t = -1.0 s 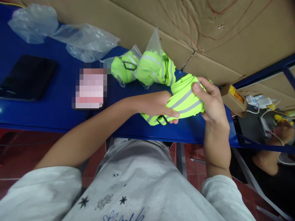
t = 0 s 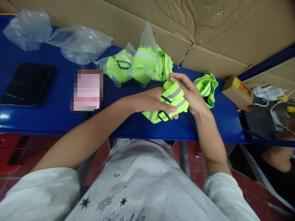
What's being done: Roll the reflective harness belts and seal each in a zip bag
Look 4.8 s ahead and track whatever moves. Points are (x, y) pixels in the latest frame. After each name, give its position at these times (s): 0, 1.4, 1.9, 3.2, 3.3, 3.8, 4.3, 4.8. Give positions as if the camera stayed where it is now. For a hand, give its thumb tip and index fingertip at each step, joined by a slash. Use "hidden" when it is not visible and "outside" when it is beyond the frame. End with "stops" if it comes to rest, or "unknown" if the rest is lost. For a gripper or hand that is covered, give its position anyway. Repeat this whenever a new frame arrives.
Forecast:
neon yellow reflective harness belt: (170, 103) (176, 95) (182, 97) (173, 96) (174, 92) (180, 90) (186, 90) (180, 84)
left hand: (181, 114)/(178, 113) (176, 118)/(172, 117) (181, 120)/(175, 121) (176, 114)/(173, 120) (178, 111)/(175, 116) (181, 95)/(166, 110) (180, 93)/(167, 99) (168, 80)/(168, 84)
right hand: (174, 80)/(168, 80) (177, 89)/(178, 89) (186, 79)/(177, 86) (166, 107)/(166, 81) (166, 103)/(169, 78) (190, 78)/(172, 81) (199, 82)/(175, 78) (182, 82)/(177, 70)

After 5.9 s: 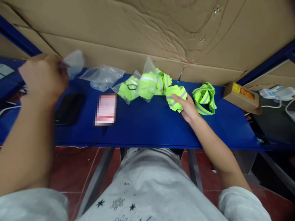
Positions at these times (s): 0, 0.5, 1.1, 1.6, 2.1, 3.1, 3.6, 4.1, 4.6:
neon yellow reflective harness belt: (176, 98) (173, 116) (168, 112) (169, 113) (171, 111) (188, 113) (173, 125) (166, 121) (166, 115)
clear zip bag: (74, 63) (162, 132) (165, 131) (165, 131) (168, 128) (164, 116) (158, 120) (157, 119) (159, 114)
left hand: (78, 65)/(70, 61) (148, 135)/(155, 134) (145, 137)/(151, 132) (142, 125)/(146, 126) (167, 138)/(169, 120) (173, 133)/(171, 100) (169, 137)/(176, 107) (166, 132)/(173, 105) (172, 128)/(175, 96)
right hand: (172, 94)/(173, 88) (182, 122)/(164, 107) (169, 114)/(161, 105) (170, 116)/(161, 106) (169, 114)/(163, 105) (183, 124)/(182, 103) (174, 127)/(168, 118) (170, 125)/(164, 119) (168, 120)/(166, 112)

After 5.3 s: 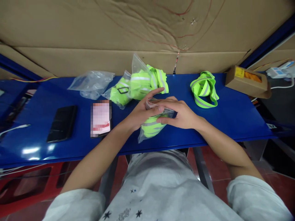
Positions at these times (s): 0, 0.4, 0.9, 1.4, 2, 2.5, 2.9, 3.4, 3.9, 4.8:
neon yellow reflective harness belt: (153, 125) (150, 120) (151, 124) (151, 125) (151, 125) (150, 125) (150, 124) (158, 113) (157, 114) (160, 118)
clear zip bag: (153, 121) (150, 115) (151, 118) (151, 119) (151, 120) (150, 119) (150, 119) (158, 107) (157, 107) (160, 112)
left hand: (165, 108)/(165, 89) (141, 89)/(155, 80) (141, 91)/(160, 86) (143, 91)/(161, 89) (148, 95)/(163, 92) (147, 90)/(157, 86) (147, 90)/(153, 83) (146, 88)/(148, 92) (144, 86)/(146, 92) (151, 91)/(151, 95)
right hand: (157, 121)/(150, 107) (163, 105)/(164, 88) (164, 102)/(164, 93) (163, 101)/(164, 95) (162, 101)/(162, 102) (163, 100)/(163, 100) (165, 94)/(163, 96) (172, 90)/(173, 91) (171, 89)/(171, 92) (169, 91)/(169, 92)

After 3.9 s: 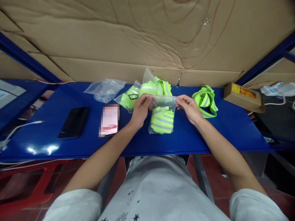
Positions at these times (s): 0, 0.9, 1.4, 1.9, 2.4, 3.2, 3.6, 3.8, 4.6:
neon yellow reflective harness belt: (162, 120) (164, 123) (164, 124) (163, 124) (162, 124) (163, 127) stops
clear zip bag: (162, 114) (164, 118) (164, 119) (163, 119) (162, 120) (163, 123) stops
left hand: (154, 96)/(154, 101) (158, 100)/(158, 104) (158, 100)/(158, 104) (158, 100)/(158, 104) (161, 103)/(160, 103) (164, 106)/(162, 107) (165, 108)/(162, 107) (166, 109)/(164, 108) (164, 106)/(165, 106)
right hand: (176, 100)/(176, 102) (174, 101)/(173, 102) (174, 101)/(174, 103) (173, 102)/(172, 104) (170, 105)/(172, 107) (168, 108)/(170, 109) (166, 110)/(166, 108) (166, 109)/(166, 108) (167, 109)/(170, 111)

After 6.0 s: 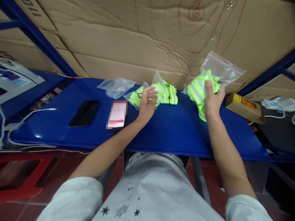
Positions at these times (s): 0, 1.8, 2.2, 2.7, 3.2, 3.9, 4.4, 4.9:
neon yellow reflective harness belt: (202, 88) (145, 87) stops
clear zip bag: (212, 78) (145, 86) stops
clear zip bag: (117, 85) hidden (144, 81) (174, 105) (187, 98) (175, 92) (174, 94) (176, 97)
right hand: (207, 85)/(210, 81) (169, 117)/(168, 109) (170, 113)/(168, 107) (190, 98)/(183, 98) (195, 96)/(191, 102) (180, 102)/(180, 106) (183, 100)/(183, 103) (189, 98)/(189, 105)

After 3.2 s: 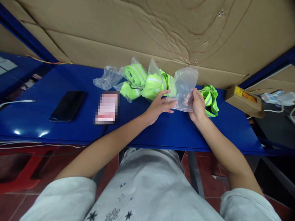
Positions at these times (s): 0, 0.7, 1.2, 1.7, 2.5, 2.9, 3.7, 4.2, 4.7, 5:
clear zip bag: (185, 89) (172, 81) (170, 83) (172, 87) (147, 115) stops
neon yellow reflective harness belt: (169, 84) (169, 84) (169, 84) (169, 84) (168, 84) (180, 81) (184, 94) (171, 99) (176, 102) (184, 99)
left hand: (177, 100)/(170, 92) (172, 98)/(161, 85) (172, 102)/(169, 97) (181, 120)/(181, 117) (170, 123)/(170, 110) (174, 127)/(176, 125) (182, 99)/(179, 89) (181, 105)/(179, 94) (180, 105)/(182, 103) (184, 104)/(183, 107)
right hand: (195, 87)/(189, 94) (177, 93)/(177, 98) (181, 91)/(180, 95) (187, 89)/(187, 98) (162, 76)/(166, 78) (184, 75)/(187, 74) (191, 91)/(198, 86) (176, 108)/(179, 93) (185, 99)/(186, 88) (203, 84)/(198, 84)

